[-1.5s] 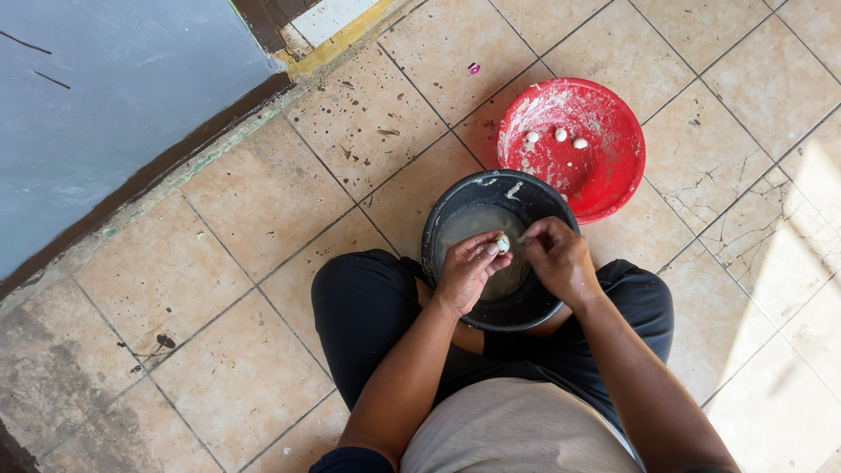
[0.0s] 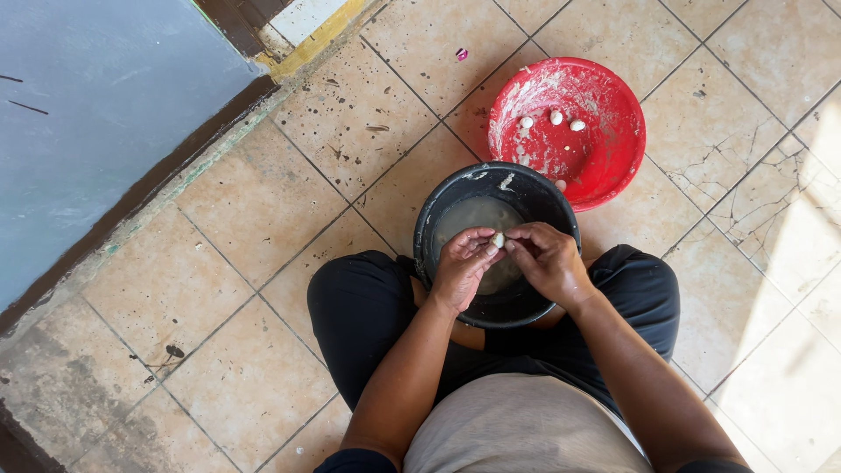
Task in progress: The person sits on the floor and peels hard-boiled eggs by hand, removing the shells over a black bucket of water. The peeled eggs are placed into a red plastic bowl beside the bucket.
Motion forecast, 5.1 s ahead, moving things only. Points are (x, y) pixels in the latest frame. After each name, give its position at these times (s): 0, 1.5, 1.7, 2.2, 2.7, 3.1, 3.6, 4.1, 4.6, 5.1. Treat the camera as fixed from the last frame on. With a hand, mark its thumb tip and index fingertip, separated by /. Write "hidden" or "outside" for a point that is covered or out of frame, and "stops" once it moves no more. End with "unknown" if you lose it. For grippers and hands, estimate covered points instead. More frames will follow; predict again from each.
right hand: (513, 245)/(512, 235) (514, 247)/(510, 235) (515, 242)/(512, 236) (528, 236)/(524, 230) (512, 247)/(510, 236) (518, 244)/(515, 239) (520, 243)/(516, 240) (497, 254)/(498, 239) (508, 244)/(506, 239) (514, 246)/(510, 237)

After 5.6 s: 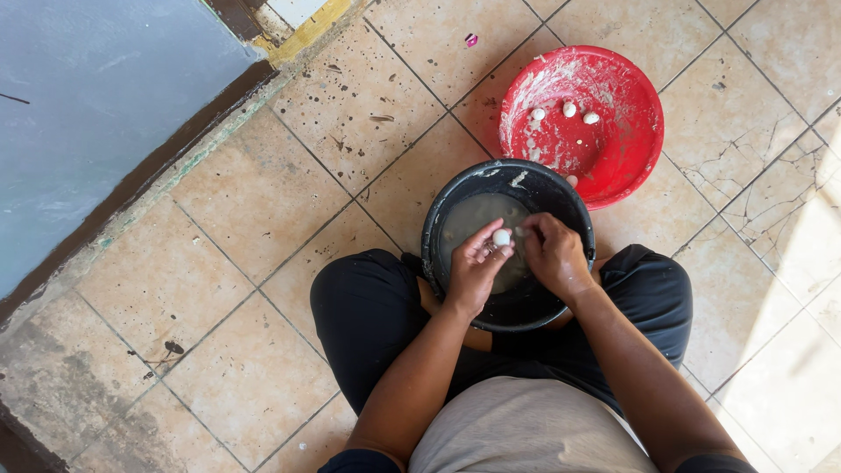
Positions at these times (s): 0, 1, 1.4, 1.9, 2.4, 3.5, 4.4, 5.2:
small hard-boiled egg: (501, 238) (554, 121) stops
small hard-boiled egg: hidden hidden hidden (505, 239) (509, 243) (512, 256) (510, 252) (511, 248)
left hand: (510, 249)/(504, 220) (468, 229)/(458, 219) (472, 230)/(463, 220) (498, 235)/(506, 225) (508, 250)/(511, 234) (507, 256)/(511, 245) (502, 254)/(508, 243) (508, 253)/(517, 241)
right hand: (527, 233)/(525, 226) (531, 218)/(530, 211) (480, 233)/(482, 222) (503, 239)/(502, 233) (525, 250)/(524, 241) (523, 260)/(518, 252) (522, 256)/(525, 246) (547, 238)/(538, 231)

